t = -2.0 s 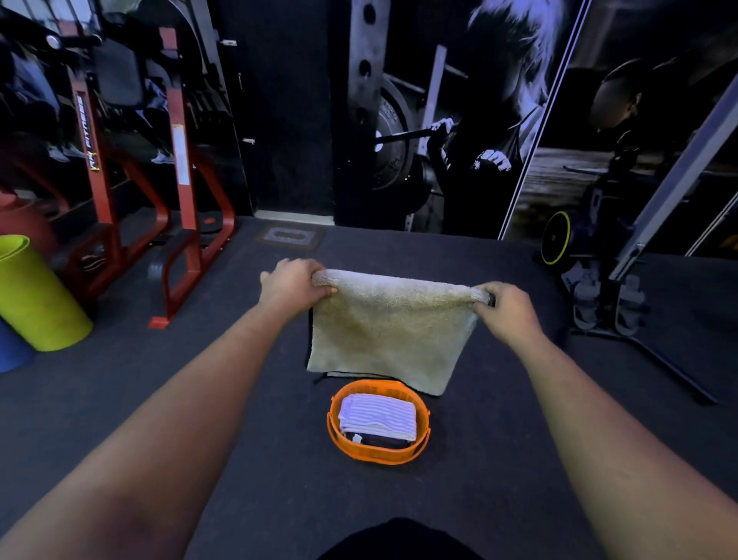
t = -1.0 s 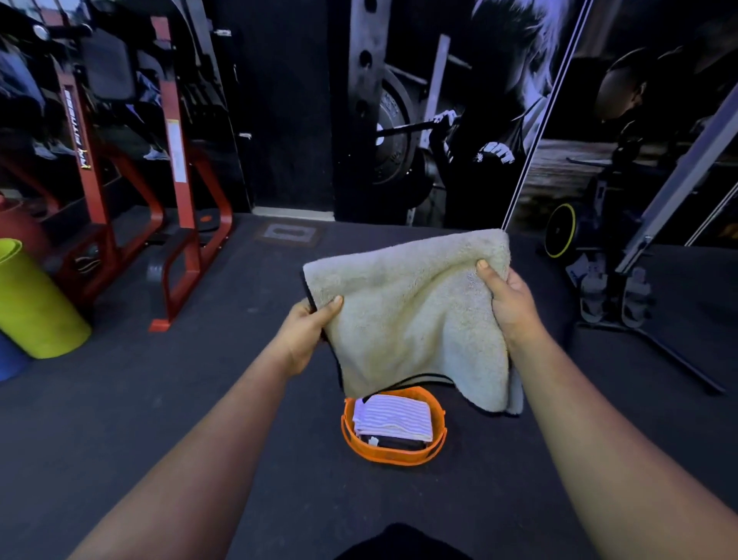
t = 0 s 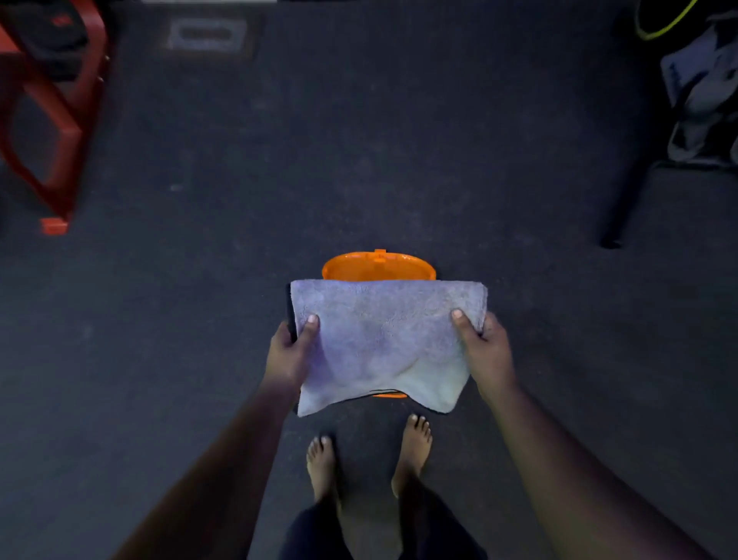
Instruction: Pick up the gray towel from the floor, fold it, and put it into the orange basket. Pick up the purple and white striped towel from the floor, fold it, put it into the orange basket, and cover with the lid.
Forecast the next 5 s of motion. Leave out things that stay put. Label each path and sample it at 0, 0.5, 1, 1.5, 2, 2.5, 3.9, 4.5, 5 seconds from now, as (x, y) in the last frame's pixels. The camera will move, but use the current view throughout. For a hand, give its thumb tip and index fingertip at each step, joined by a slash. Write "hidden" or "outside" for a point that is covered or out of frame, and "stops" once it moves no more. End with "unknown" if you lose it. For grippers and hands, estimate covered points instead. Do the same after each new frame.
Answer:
gray towel with black trim: (386, 338) (376, 342) (378, 342) (378, 346) (378, 347) (374, 347) (373, 332) (373, 332) hidden
left hand: (318, 315)/(319, 325) (336, 319)/(335, 325) (346, 338)/(338, 336) (346, 349)/(335, 350) (375, 348)/(365, 323) (360, 339)/(343, 320) (376, 351)/(363, 323) (447, 505)/(478, 410) outside
right hand: (453, 312)/(452, 313) (415, 316)/(419, 325) (413, 339)/(419, 345) (405, 353)/(422, 353) (382, 349)/(394, 330) (380, 346)/(394, 325) (402, 355)/(422, 337) (502, 525)/(579, 527) unknown

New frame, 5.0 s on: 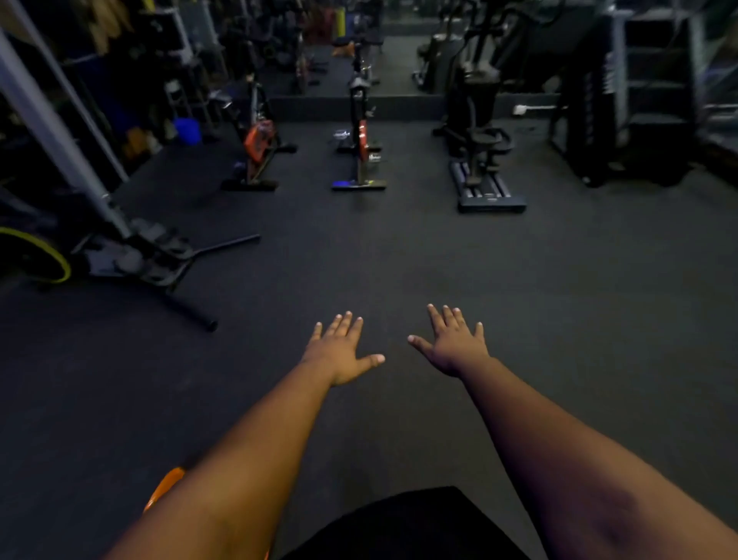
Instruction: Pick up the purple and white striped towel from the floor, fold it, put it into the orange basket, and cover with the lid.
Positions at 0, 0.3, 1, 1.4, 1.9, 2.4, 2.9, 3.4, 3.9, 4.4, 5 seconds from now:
left hand: (391, 352)/(365, 311) (529, 311)/(501, 266) outside outside outside outside outside outside outside outside outside
right hand: (417, 332)/(441, 300) (562, 295)/(588, 268) outside outside outside outside outside outside outside outside outside

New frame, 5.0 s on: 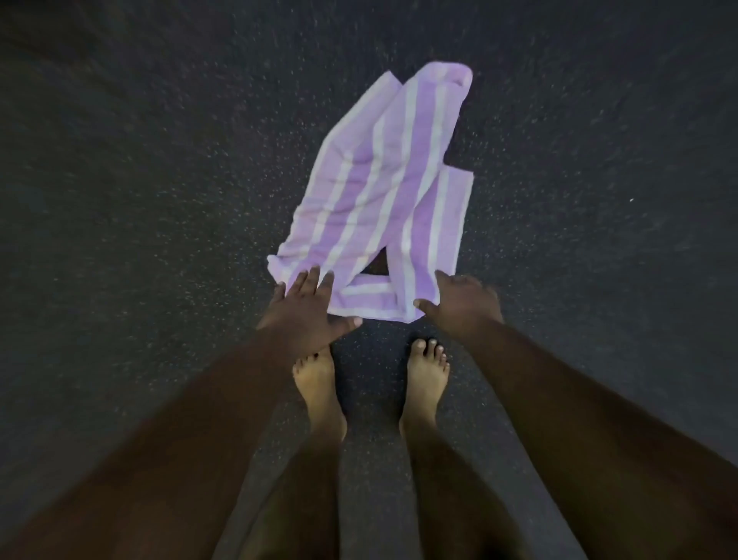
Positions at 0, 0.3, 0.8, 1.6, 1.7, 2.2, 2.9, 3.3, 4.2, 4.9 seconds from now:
purple and white striped towel: (378, 196) (378, 196) (381, 201) hidden hidden hidden hidden hidden outside outside
left hand: (358, 314)/(329, 266) (360, 300)/(340, 262) (365, 319)/(339, 270) unknown
right hand: (417, 298)/(439, 277) (414, 304)/(431, 284) (428, 294)/(434, 297) unknown

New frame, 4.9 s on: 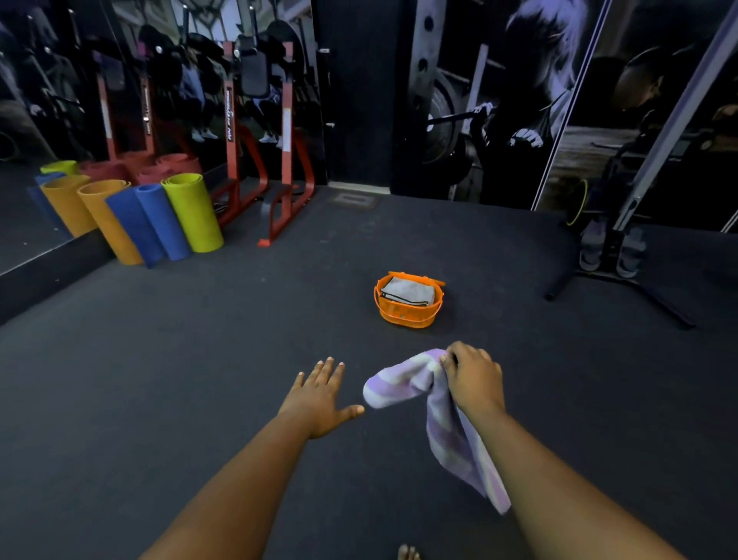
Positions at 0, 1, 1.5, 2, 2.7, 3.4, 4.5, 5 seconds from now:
purple and white striped towel: (450, 421) (376, 242) (390, 223) (390, 205) (377, 195) (390, 185) (387, 192) (386, 184)
left hand: (362, 405)/(339, 358) (343, 243)/(342, 249) (380, 174)/(381, 176) (381, 178)/(391, 171) (376, 176)/(375, 173) (378, 147)/(381, 155) (364, 155)/(359, 154) (388, 154)/(391, 158)
right hand: (450, 356)/(450, 364) (405, 202)/(405, 206) (415, 228)/(415, 220) (399, 188)/(398, 189) (406, 173)/(409, 174) (442, 157)/(441, 161) (452, 179)/(452, 181) (413, 154)/(416, 145)

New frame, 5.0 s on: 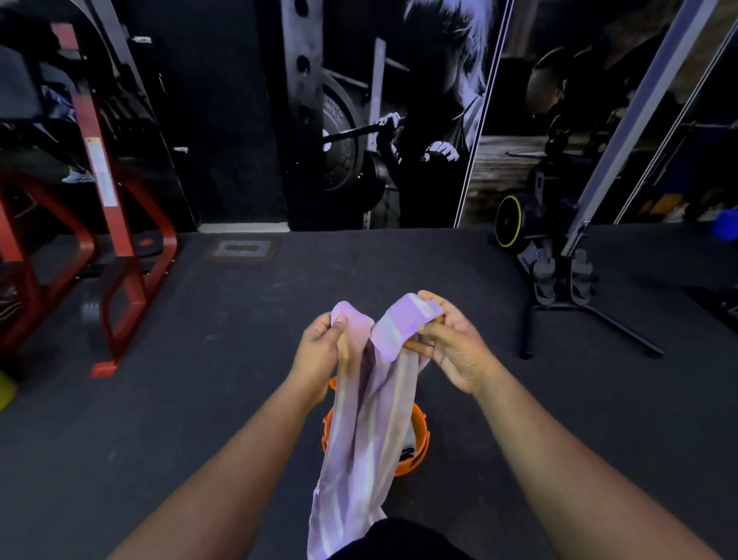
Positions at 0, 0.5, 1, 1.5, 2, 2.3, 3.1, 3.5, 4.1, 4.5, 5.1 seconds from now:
purple and white striped towel: (367, 421) (368, 432) (350, 416) (351, 391) (373, 381) (397, 355) (389, 388) (367, 393) (382, 364) (371, 397) (368, 381)
left hand: (343, 320)/(351, 327) (364, 333)/(374, 337) (305, 320)/(315, 318) (273, 293)/(284, 294) (351, 321)/(348, 292) (371, 267)/(371, 266) (364, 348)/(367, 340) (354, 336)/(360, 300) (336, 322)/(332, 333) (311, 309)/(310, 314) (317, 305)/(313, 317)
right hand: (416, 331)/(415, 303) (381, 327)/(399, 342) (409, 377)/(431, 374) (422, 340)/(441, 321) (454, 274)/(467, 272) (457, 283)/(474, 261) (421, 291)/(418, 301) (400, 353)/(410, 366) (443, 302)/(433, 312) (446, 317)/(448, 330) (444, 309)/(439, 307)

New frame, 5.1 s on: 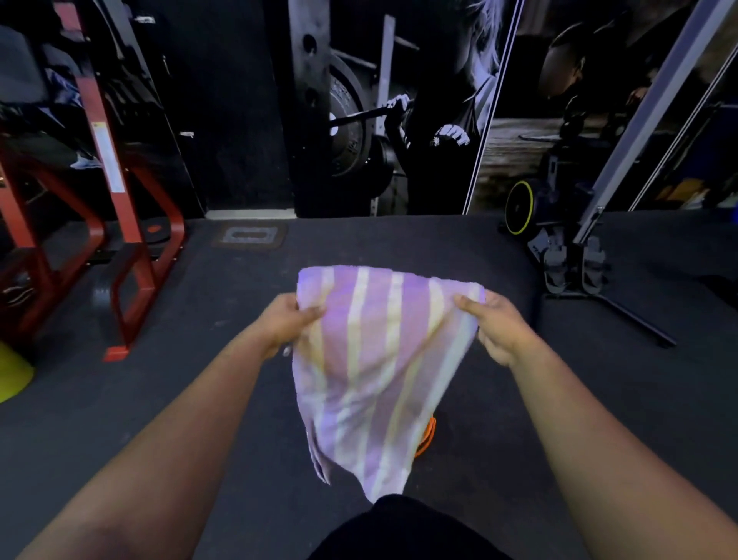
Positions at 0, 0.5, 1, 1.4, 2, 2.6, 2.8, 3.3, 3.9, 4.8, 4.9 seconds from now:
purple and white striped towel: (376, 369) (387, 362) (385, 369) (385, 360) (383, 356) (382, 335) (375, 326) (373, 348) (386, 353) (379, 337) (374, 337)
left hand: (324, 292)/(321, 304) (316, 288)/(312, 299) (300, 278)/(294, 289) (312, 281)/(307, 278) (307, 286)/(311, 276) (313, 230)/(321, 239) (325, 264)/(321, 256) (315, 253)/(324, 251) (311, 298)/(308, 302) (301, 279)/(295, 265) (295, 276)/(290, 267)
right hand: (455, 297)/(450, 295) (466, 303)/(464, 290) (453, 302)/(459, 299) (468, 303)/(473, 303) (471, 305)/(479, 296) (454, 319)/(459, 301) (456, 309)/(454, 297) (450, 320)/(444, 321) (468, 309)/(468, 317) (465, 313)/(471, 298) (464, 311)/(472, 301)

